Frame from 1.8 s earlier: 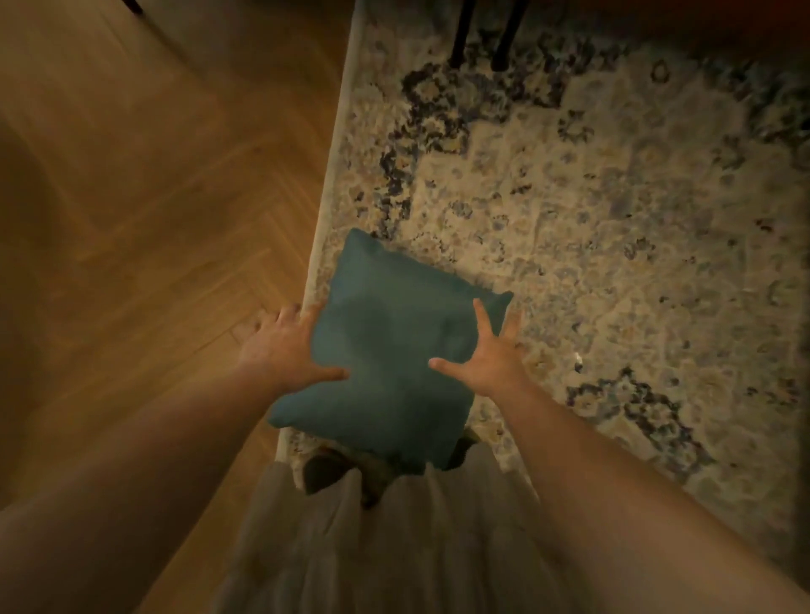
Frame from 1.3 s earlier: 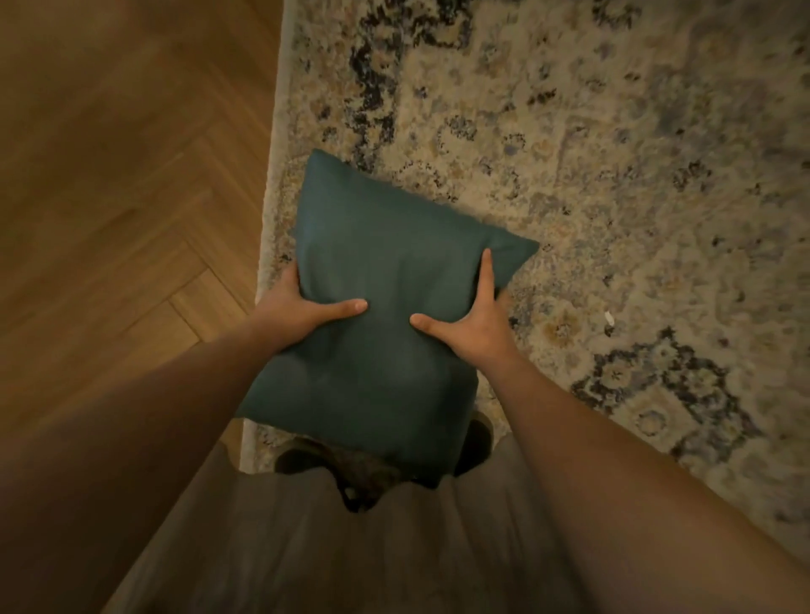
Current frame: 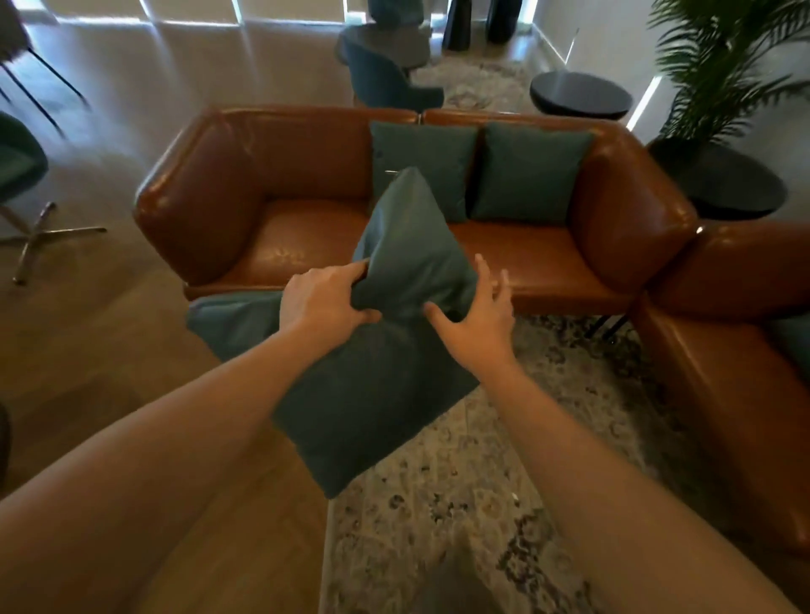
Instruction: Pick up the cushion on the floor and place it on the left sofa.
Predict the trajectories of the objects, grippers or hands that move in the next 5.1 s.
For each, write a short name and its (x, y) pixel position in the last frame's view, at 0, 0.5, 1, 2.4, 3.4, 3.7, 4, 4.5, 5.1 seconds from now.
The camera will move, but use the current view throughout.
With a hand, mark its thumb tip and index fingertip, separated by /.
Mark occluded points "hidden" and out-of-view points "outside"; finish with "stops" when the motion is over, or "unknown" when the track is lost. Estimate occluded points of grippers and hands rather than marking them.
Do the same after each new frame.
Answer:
teal square cushion: (367, 348) (354, 239) (334, 144) (299, 118) (299, 134) (295, 133) (292, 132) (295, 127) (297, 137)
left hand: (383, 309)/(371, 263) (376, 228)/(394, 175) (329, 124)/(304, 83) (253, 89)/(235, 68) (269, 117)/(251, 122) (267, 117)/(240, 114) (291, 128)/(293, 117) (267, 116)/(241, 104) (273, 120)/(257, 128)
right hand: (423, 302)/(480, 254) (437, 149)/(462, 160) (377, 67)/(371, 61) (314, 116)/(316, 117) (334, 123)/(363, 122) (330, 126)/(358, 119) (295, 121)/(299, 115) (324, 127)/(340, 111) (326, 135)/(344, 148)

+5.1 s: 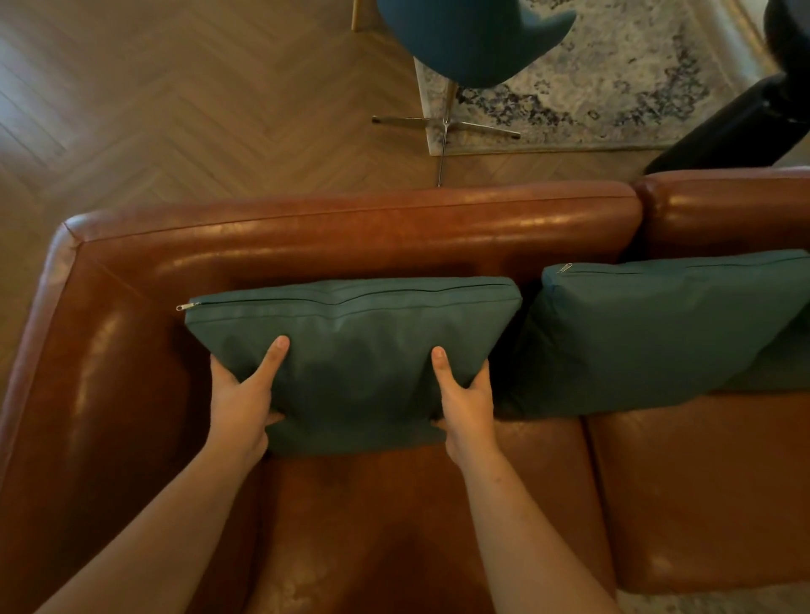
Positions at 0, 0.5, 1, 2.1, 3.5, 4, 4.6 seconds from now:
left hand: (282, 340)/(233, 328) (228, 373)/(240, 392) (241, 396)/(249, 409) (309, 399)/(207, 361) (297, 415)/(255, 310) (425, 530)/(386, 387) outside
right hand: (437, 347)/(471, 339) (476, 374)/(477, 375) (467, 383)/(469, 382) (408, 385)/(484, 351) (426, 385)/(447, 312) (509, 469)/(543, 373) outside

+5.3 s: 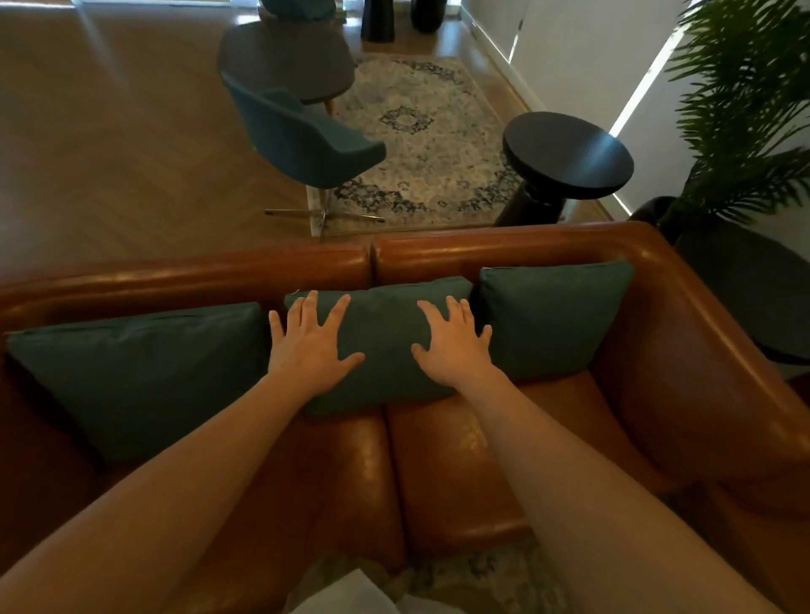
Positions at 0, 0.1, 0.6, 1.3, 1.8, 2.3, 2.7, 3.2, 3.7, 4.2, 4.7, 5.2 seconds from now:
left hand: (365, 350)/(342, 287) (364, 344)/(344, 284) (357, 332)/(347, 280) (357, 328)/(335, 288) (325, 309)/(303, 324) (331, 311)/(294, 325) (352, 324)/(310, 334) (416, 324)/(376, 308) (571, 344)/(523, 310) (643, 329)/(595, 294) (572, 294)/(552, 258) (543, 292)/(519, 267)
right hand: (415, 343)/(423, 298) (412, 335)/(421, 293) (392, 312)/(392, 280) (389, 311)/(405, 282) (434, 306)/(453, 312) (425, 321)/(454, 317) (417, 342)/(445, 335) (456, 329)/(497, 294) (586, 339)/(619, 294) (679, 334)/(698, 288) (607, 285)/(604, 259) (561, 291)/(557, 266)

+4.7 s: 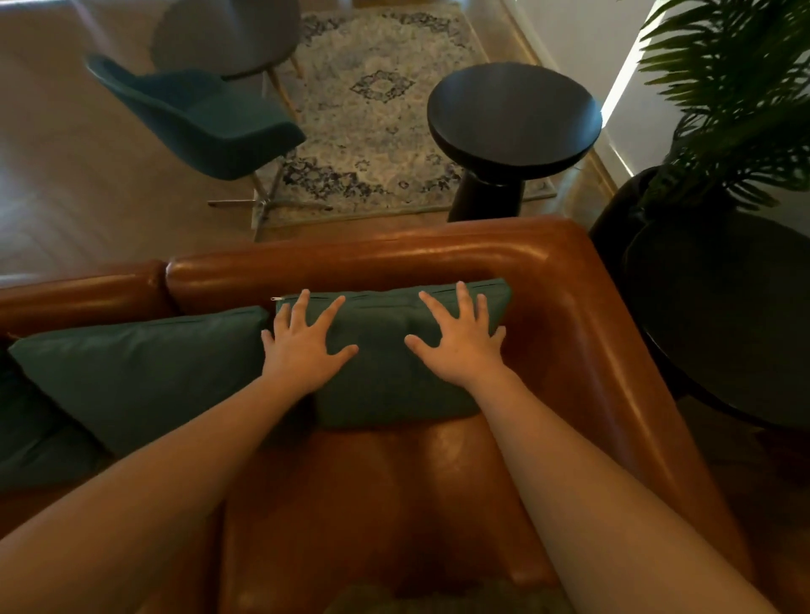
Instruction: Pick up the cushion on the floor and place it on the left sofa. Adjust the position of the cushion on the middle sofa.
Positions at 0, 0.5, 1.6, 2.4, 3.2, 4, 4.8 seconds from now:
left hand: (358, 345)/(338, 292) (365, 329)/(343, 292) (342, 344)/(311, 348) (382, 366)/(316, 363) (519, 441)/(494, 327) outside outside
right hand: (404, 334)/(422, 291) (393, 327)/(404, 288) (439, 351)/(471, 341) (438, 371)/(489, 353) (560, 426)/(633, 370) outside unknown

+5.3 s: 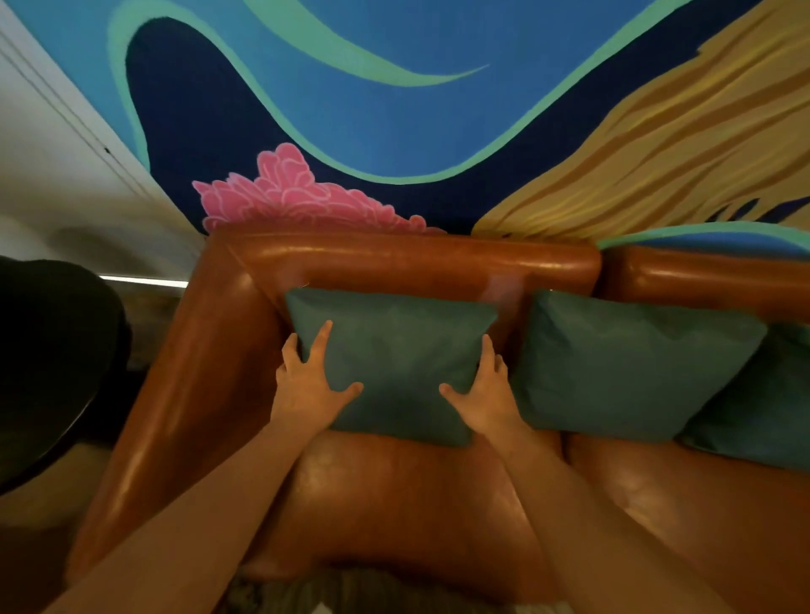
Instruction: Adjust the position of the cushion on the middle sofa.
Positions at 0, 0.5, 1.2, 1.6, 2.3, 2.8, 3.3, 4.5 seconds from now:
teal square cushion: (390, 365) (389, 364) (392, 365) (390, 361) (390, 359) (385, 353) (382, 352) (365, 351)
left hand: (361, 384)/(325, 320) (364, 324)/(304, 304) (342, 337)/(326, 334) (334, 343)/(309, 339) (346, 380)/(309, 358) (337, 337)/(287, 307) (365, 337)/(352, 289) (516, 426)/(509, 345)
right hand: (441, 386)/(490, 339) (426, 335)/(472, 331) (426, 351)/(452, 341) (430, 363)/(474, 354) (415, 404)/(457, 378) (413, 361)/(467, 332) (387, 319)/(410, 281) (553, 430)/(590, 369)

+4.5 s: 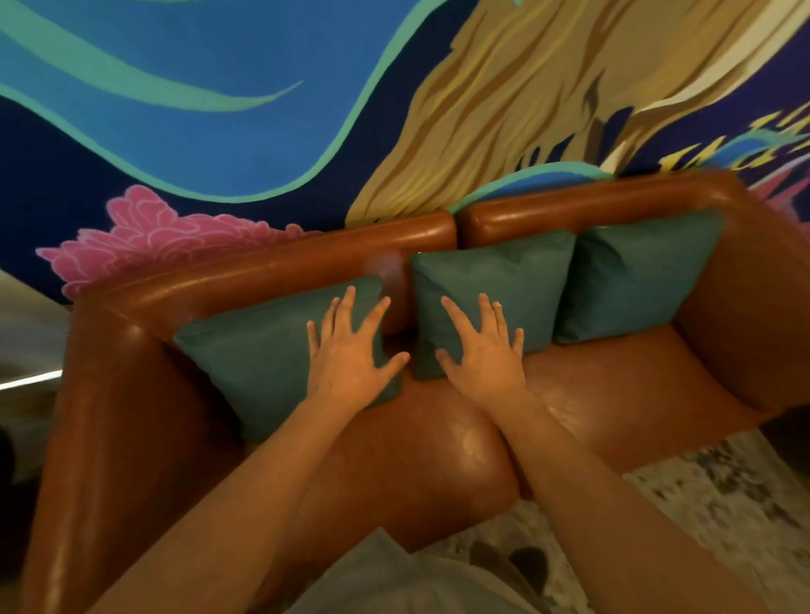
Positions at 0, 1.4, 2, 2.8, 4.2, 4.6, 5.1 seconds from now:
teal square cushion: (491, 297) (491, 297) (486, 299) (492, 294) (475, 312) (481, 302) (480, 302)
left hand: (408, 351)/(384, 293) (510, 282)/(484, 233) (485, 290)/(460, 250) (474, 278)/(424, 253) (475, 314)/(436, 322) (467, 275)/(421, 271) (460, 283)/(411, 268)
right hand: (439, 347)/(448, 292) (531, 286)/(529, 244) (485, 278)/(481, 251) (535, 258)/(561, 232) (518, 313)/(537, 298) (524, 292)/(550, 277) (518, 291)/(550, 258)

